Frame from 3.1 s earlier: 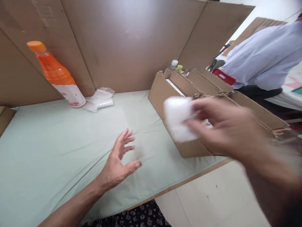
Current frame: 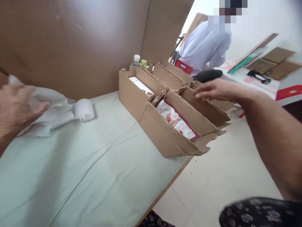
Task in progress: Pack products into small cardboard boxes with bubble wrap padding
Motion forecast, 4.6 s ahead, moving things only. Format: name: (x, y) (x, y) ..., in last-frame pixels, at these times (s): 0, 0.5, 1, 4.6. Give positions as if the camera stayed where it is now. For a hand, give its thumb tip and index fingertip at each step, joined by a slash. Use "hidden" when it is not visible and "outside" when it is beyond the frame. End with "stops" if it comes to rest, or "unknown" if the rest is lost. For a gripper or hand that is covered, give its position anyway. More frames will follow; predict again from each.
bubble wrap strip: (84, 110) (84, 110) (84, 110) (74, 116)
loose bubble wrap sheet: hidden (57, 105) (56, 107) (47, 106)
right hand: (196, 94)/(194, 95) (191, 114)/(191, 115) (184, 109)/(183, 111) (73, 113)/(78, 114)

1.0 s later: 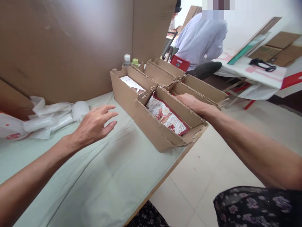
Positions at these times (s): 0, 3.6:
bubble wrap strip: (80, 111) (72, 117)
left hand: (116, 122)/(117, 117) (57, 124)/(43, 109)
right hand: (176, 104)/(175, 106) (71, 115)/(75, 115)

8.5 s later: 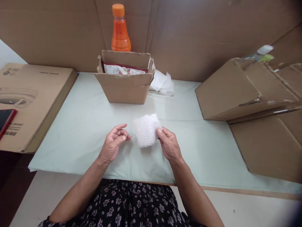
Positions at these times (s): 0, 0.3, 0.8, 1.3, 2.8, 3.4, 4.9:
bubble wrap strip: (146, 131) (146, 128) (130, 130) (133, 126) (131, 138) (122, 127) (126, 133)
left hand: (127, 136)/(126, 126) (120, 135)/(119, 127) (108, 132)/(107, 112) (103, 125)/(103, 124) (112, 110)/(116, 102) (119, 153)/(124, 140) (117, 141)/(117, 134)
right hand: (157, 128)/(152, 133) (159, 128)/(153, 123) (153, 131)/(146, 126) (165, 130)/(158, 129) (146, 165)/(140, 158) (134, 157)/(131, 141) (130, 150)/(127, 143)

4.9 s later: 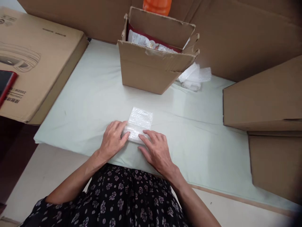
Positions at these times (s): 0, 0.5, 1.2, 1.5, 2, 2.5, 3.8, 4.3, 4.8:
small cardboard box with snack bags: (155, 55) (155, 55) (155, 55) (155, 55) (155, 55) (155, 55) (5, 10) outside hidden
bubble wrap strip: (139, 125) (133, 135) (149, 128) outside (145, 61) (153, 57) (32, 26) outside hidden
left hand: (127, 131)/(128, 123) (134, 141)/(135, 136) (144, 136)/(144, 116) (139, 56)/(148, 36) (139, 62)/(148, 60) (125, 76)/(117, 57) (61, 76)/outside (55, 42)/(2, 14) (108, 115)/(97, 91)
right hand: (141, 142)/(138, 135) (140, 144)/(138, 137) (153, 128)/(149, 128) (236, 25)/(233, 34) (152, 58)/(150, 62) (179, 82)/(184, 68) (71, 43)/(76, 15) (133, 93)/(130, 86) (273, 99)/(291, 85)

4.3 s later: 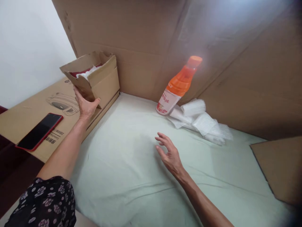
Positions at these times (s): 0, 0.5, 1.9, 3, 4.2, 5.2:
small cardboard box with snack bags: (94, 79) (125, 98) stops
small cardboard box with white carton: (279, 167) (279, 167) (166, 139) (177, 138) (217, 137) (217, 137)
bubble wrap strip: (193, 107) (193, 107) (193, 107) (193, 107) (215, 188) (184, 216)
left hand: (100, 98)/(76, 84) (131, 168)/(125, 140) (163, 157)/(153, 146) (163, 158)/(154, 149) (186, 201)/(177, 182) (189, 225)/(177, 193)
right hand: (158, 145)/(155, 138) outside (249, 193)/(214, 169) outside (249, 207)/(245, 196) (248, 226)/(236, 222)

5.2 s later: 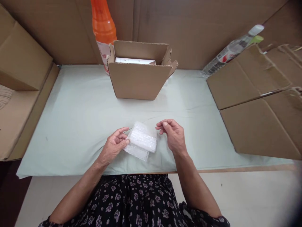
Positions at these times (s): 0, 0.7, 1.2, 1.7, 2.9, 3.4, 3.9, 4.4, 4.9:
bubble wrap strip: (142, 141) (142, 132) (146, 120) (149, 120) (139, 133) (135, 144) (143, 140) (193, 30) (159, 67)
left hand: (131, 139)/(129, 128) (128, 148)/(128, 138) (130, 130)/(135, 131) (130, 140)/(138, 135) (129, 139)/(130, 133) (134, 144)/(129, 130) (138, 148)/(138, 130) (121, 70)/(126, 50) (118, 93)/(129, 73)
right hand: (165, 124)/(162, 126) (149, 133)/(146, 126) (153, 154)/(152, 133) (150, 144)/(152, 131) (142, 148)/(139, 142) (145, 147)/(148, 132) (143, 143)/(143, 135) (195, 32)/(191, 39) (162, 63)/(165, 61)

